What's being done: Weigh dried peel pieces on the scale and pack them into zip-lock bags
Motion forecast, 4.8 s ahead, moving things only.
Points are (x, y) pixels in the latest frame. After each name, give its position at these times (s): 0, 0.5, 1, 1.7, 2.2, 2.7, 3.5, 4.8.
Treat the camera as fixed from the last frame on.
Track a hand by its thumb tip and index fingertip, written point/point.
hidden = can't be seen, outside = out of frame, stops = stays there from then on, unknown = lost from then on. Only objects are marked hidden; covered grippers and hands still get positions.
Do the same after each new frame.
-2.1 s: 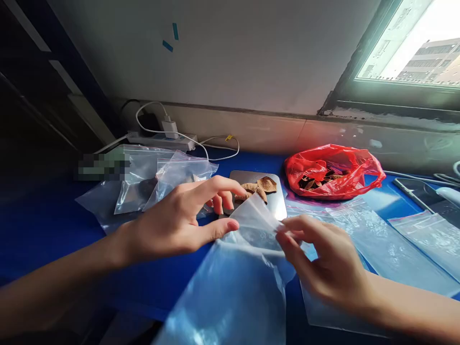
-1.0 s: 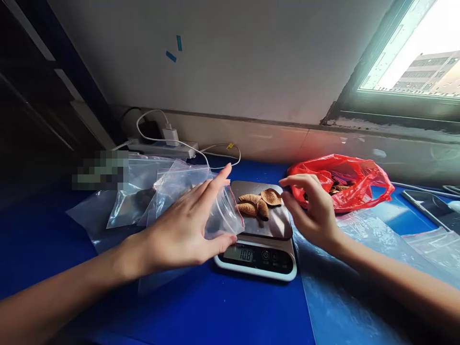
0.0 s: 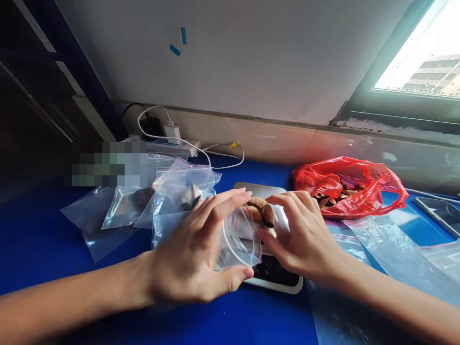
clear zip-lock bag: (234, 244) (231, 241) (231, 238) (233, 261) (246, 280) (253, 318) (219, 252) (188, 192)
round dried peel piece: hidden hidden hidden (253, 284) (253, 292) (246, 284) (235, 272) hidden
bunch of curled dried peels: (259, 211) (272, 195) (237, 232) (236, 249) hidden hidden (224, 243) hidden
red plastic bag of peels: (347, 189) (347, 189) (347, 189) (347, 189) (347, 189) (347, 189) (347, 189) (327, 189)
left hand: (242, 263)/(253, 198) (239, 260)/(248, 200) (247, 259)/(248, 197) (229, 205)/(229, 201) (234, 242)/(241, 249) (245, 264)/(253, 271) (198, 177)/(196, 187) (205, 204)/(213, 183)
right hand: (265, 226)/(266, 206) (289, 202)/(285, 197) (255, 263)/(247, 250) (277, 219)/(276, 226) (266, 252)/(259, 241) (270, 272)/(267, 286) (290, 216)/(289, 227) (324, 184)/(320, 188)

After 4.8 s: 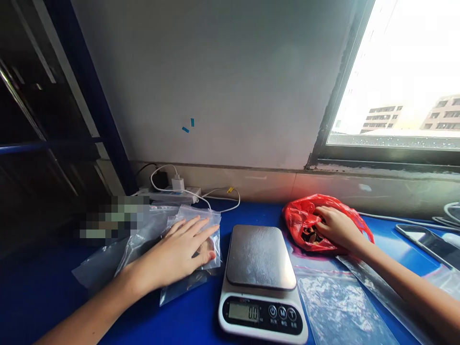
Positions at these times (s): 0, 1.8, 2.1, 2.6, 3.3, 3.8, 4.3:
triangular dried peel piece: hidden hidden (332, 200) (342, 199) (294, 247) (287, 226) (291, 224)
left hand: (211, 250)/(218, 228) (216, 249)/(220, 226) (216, 250)/(220, 226) (216, 249)/(220, 226) (217, 250)/(221, 226) (216, 249)/(221, 227) outside
right hand: (318, 220)/(316, 224) (319, 216)/(321, 216) (327, 203)/(326, 201) (349, 199)/(346, 199) (304, 240)/(287, 242) (302, 227)/(286, 221) (301, 230)/(294, 222)

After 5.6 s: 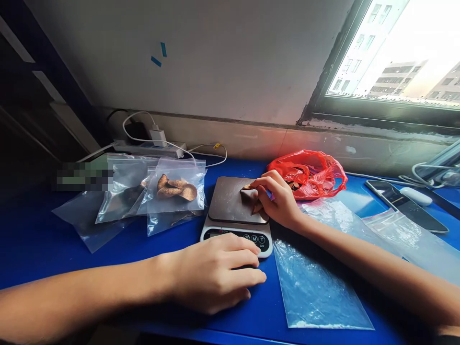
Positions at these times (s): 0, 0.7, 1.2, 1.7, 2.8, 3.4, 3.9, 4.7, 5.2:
red plastic bag of peels: (306, 175) (306, 175) (306, 175) (306, 175) (299, 176) stops
triangular dried peel piece: (249, 192) (239, 193) (239, 193) (239, 193) (239, 193) (239, 193) (218, 179) (182, 155) (170, 150)
long dried peel piece: (257, 206) (251, 208) (246, 202) (246, 202) (246, 202) (246, 202) (254, 198) (178, 164) (173, 159)
left hand: (253, 291)/(264, 283) (249, 291)/(258, 285) (249, 291)/(255, 286) (252, 332)/(233, 333) outside (255, 287)/(256, 286) (252, 200)/(247, 199) (186, 155)/(185, 146) (172, 146)/(175, 146)
right hand: (260, 190)/(252, 191) (256, 219)/(257, 222) (268, 202)/(271, 208) (306, 158)/(306, 167) (299, 174)/(299, 176) (296, 178)/(299, 181) stops

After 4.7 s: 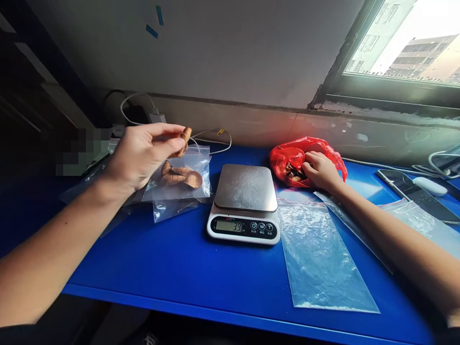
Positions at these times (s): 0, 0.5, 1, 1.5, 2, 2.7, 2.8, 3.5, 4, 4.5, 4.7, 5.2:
triangular dried peel piece: (185, 140) (171, 134) (245, 174) (242, 177) stops
long dried peel piece: (181, 149) (175, 144) (253, 177) (254, 192) stops
small dark dried peel piece: hidden hidden hidden hidden hidden (311, 152) (314, 143) (253, 179) stops
left hand: (189, 139)/(188, 129) (174, 129)/(176, 130) (247, 180)/(256, 176) (187, 150)/(209, 144) (206, 163)/(208, 161) (208, 166)/(211, 164) (208, 166)/(211, 165) stops
right hand: (303, 164)/(307, 169) (302, 165)/(304, 170) (302, 164)/(304, 169) (301, 164)/(304, 170) (299, 169)/(304, 173) (316, 154)/(311, 156) (315, 145)/(313, 146) (276, 155)/(269, 159) (301, 164)/(299, 167) (295, 168)/(285, 145) (302, 145)/(316, 149) (287, 170)/(294, 177)

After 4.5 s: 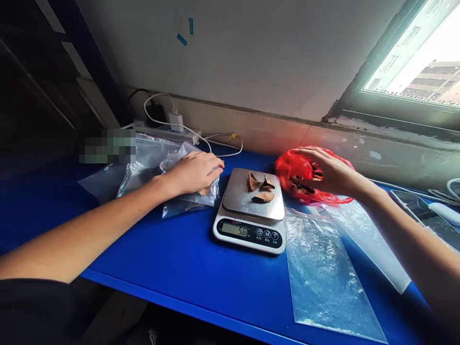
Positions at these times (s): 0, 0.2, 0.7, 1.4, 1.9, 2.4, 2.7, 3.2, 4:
thin dried peel piece: hidden hidden hidden (286, 185) (272, 183) stops
right hand: (305, 177)/(296, 153) (314, 155)/(328, 161) (296, 179)/(302, 186) (289, 188)/(291, 193) (310, 163)/(298, 157) (321, 174)/(315, 176) (313, 179)/(312, 178) (309, 175)/(305, 171) (310, 174)/(303, 166)

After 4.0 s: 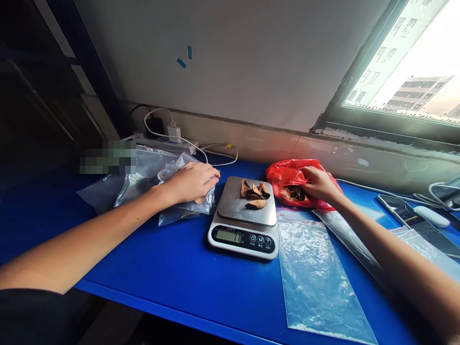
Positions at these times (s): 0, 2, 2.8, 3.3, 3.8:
right hand: (302, 182)/(296, 174) (309, 184)/(304, 188) (308, 180)/(309, 183) unknown

